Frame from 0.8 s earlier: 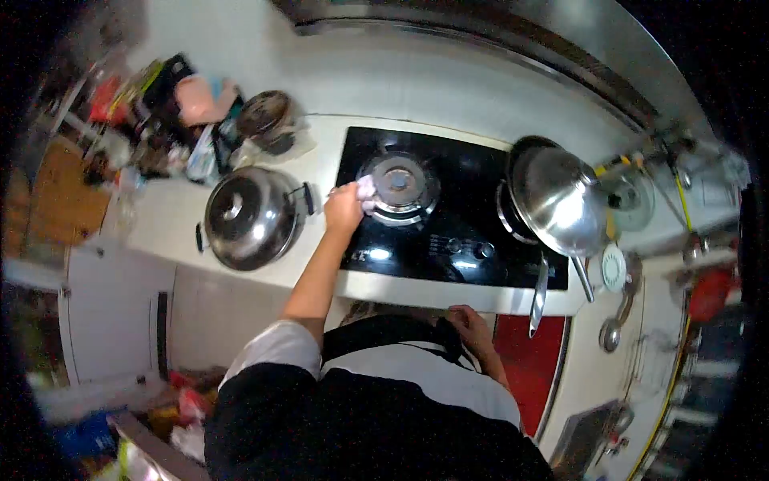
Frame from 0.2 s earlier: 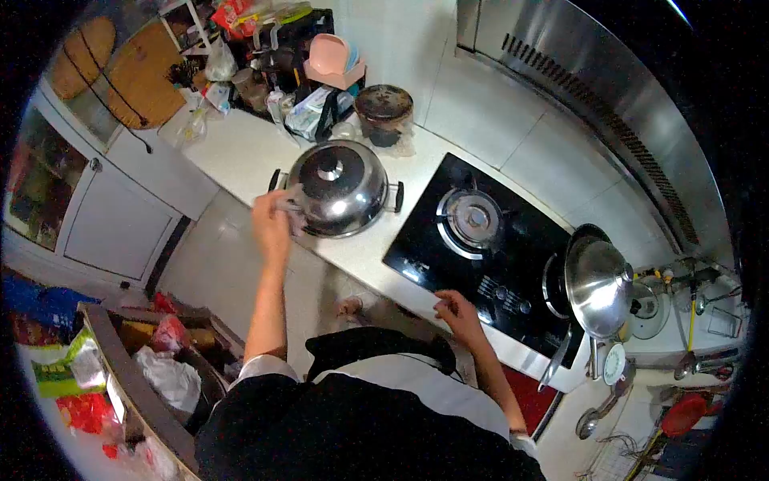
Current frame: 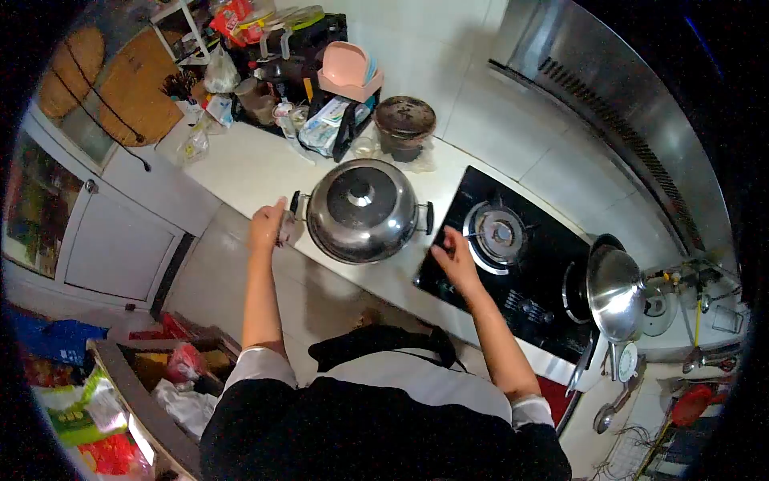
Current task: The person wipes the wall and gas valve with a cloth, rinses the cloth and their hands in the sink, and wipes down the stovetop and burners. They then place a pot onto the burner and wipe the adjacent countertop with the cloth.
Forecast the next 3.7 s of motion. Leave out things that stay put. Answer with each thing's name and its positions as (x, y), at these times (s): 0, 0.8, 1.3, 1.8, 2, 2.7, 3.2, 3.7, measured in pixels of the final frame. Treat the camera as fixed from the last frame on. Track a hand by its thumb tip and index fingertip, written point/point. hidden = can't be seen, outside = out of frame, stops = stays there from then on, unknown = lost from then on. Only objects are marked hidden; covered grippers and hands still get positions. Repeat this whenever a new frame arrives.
steel steamer pot with domed lid: (362, 210) (362, 212) (457, 209) (530, 226) (529, 227) (523, 220) stops
pale purple cleaning cloth: (287, 228) (289, 221) (370, 188) (465, 185) (471, 186) (445, 189) (450, 167) (443, 196)
left hand: (284, 203)/(278, 217) (307, 212)/(304, 204) (393, 184)/(388, 172) (491, 187)/(481, 176) (493, 189)/(482, 181) (453, 175)/(439, 172) (450, 180)/(452, 159) (442, 208)/(449, 203)
right hand: (434, 251)/(447, 231) (410, 212)/(424, 209) (516, 228)/(518, 226) (574, 255)/(576, 269) (572, 253)/(571, 267) (574, 255)/(580, 260) (527, 303)/(551, 289) (484, 291)/(496, 278)

